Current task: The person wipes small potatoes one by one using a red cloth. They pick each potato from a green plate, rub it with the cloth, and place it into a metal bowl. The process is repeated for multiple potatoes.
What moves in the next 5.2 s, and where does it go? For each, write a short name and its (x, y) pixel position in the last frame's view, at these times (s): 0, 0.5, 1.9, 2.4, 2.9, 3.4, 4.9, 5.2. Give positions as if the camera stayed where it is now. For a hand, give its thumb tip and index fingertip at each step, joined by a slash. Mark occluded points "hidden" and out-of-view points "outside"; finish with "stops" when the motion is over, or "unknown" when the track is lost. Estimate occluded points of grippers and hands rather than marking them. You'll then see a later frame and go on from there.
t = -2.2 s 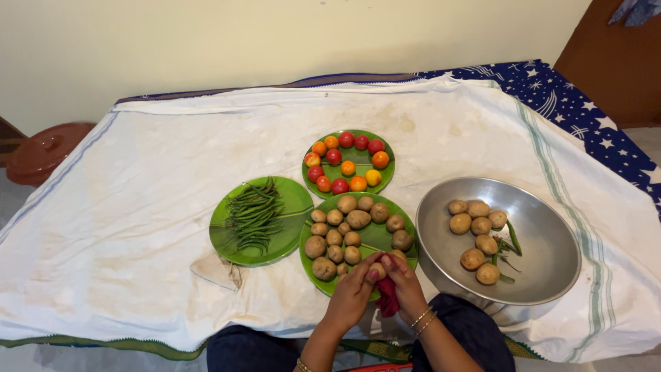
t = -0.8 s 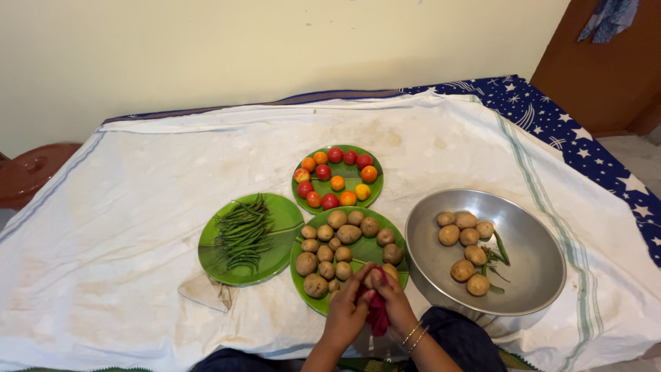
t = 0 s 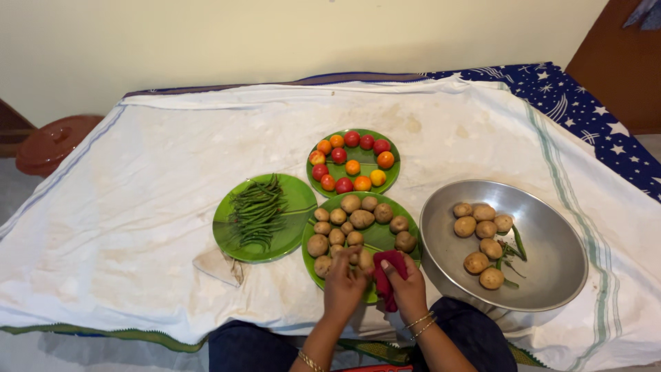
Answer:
red cloth: (387, 275) (399, 275) (397, 270) (370, 287) (380, 323) (374, 327) (377, 315) (383, 307)
small potato: (365, 260) hidden (382, 249) stops
small potato: (462, 210) (462, 210) hidden (477, 205) (417, 254) (363, 297) (362, 304) (370, 302)
left hand: (368, 269)/(358, 249) (366, 243)/(366, 225) (457, 230)/(453, 213) (472, 215)/(473, 199) (375, 304)/(375, 292) (365, 306)/(358, 286) (363, 314)/(358, 294) (368, 298)/(367, 300)
right hand: (385, 262)/(385, 255) (402, 259)/(400, 252) (429, 288)/(405, 283) (405, 290)/(384, 288) (387, 287)/(373, 277) (378, 286)/(369, 286) (368, 296)/(367, 293) (378, 288)/(375, 287)

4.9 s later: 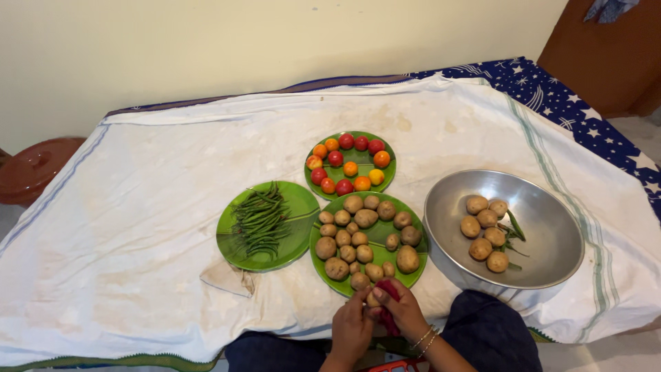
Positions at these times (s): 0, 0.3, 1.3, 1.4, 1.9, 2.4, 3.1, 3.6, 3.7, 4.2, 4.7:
red cloth: (388, 308) (394, 299) (408, 310) (403, 304) (402, 289) (404, 299) (406, 300) (404, 307) stops
small potato: (374, 298) (382, 295) (407, 281) (404, 275) (397, 265) (404, 271) (402, 277) (401, 277) (403, 276) (401, 277) (397, 279)
left hand: (377, 307)/(369, 288) (380, 292)/(378, 294) (395, 290)/(406, 271) (400, 289)/(406, 268) (404, 276)/(394, 256) (407, 282)/(408, 258) (401, 288)/(401, 265) (404, 288)/(399, 264) (398, 289)/(399, 264) (400, 286)/(400, 265) (395, 291)/(397, 268)
right hand: (379, 290)/(376, 288) (387, 282)/(384, 281) (409, 263)/(397, 272) (409, 263)/(397, 266) (410, 261)/(398, 252) (415, 262)/(401, 258) (411, 262)/(399, 263) (412, 261)/(398, 265) (414, 261)/(401, 264) (408, 262)/(392, 269) (406, 260)/(393, 272)

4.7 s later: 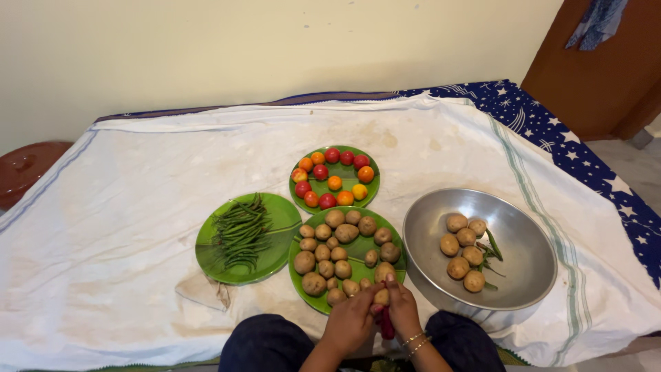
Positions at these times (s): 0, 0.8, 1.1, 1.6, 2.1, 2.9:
red cloth: (387, 323) (378, 291) (392, 295) (402, 314) (433, 352) (343, 310)
small potato: (381, 297) hidden hidden hidden outside hidden
left hand: (377, 309)/(380, 285) (394, 309)/(375, 316) (408, 317)/(386, 325) (410, 328)/(393, 344) outside/(401, 363) (345, 316)/(344, 307)
right hand: (391, 276)/(378, 289) (389, 283)/(378, 294) (405, 287)/(388, 295) (413, 299)/(406, 311) (437, 329)/(435, 339) (340, 319)/(343, 294)

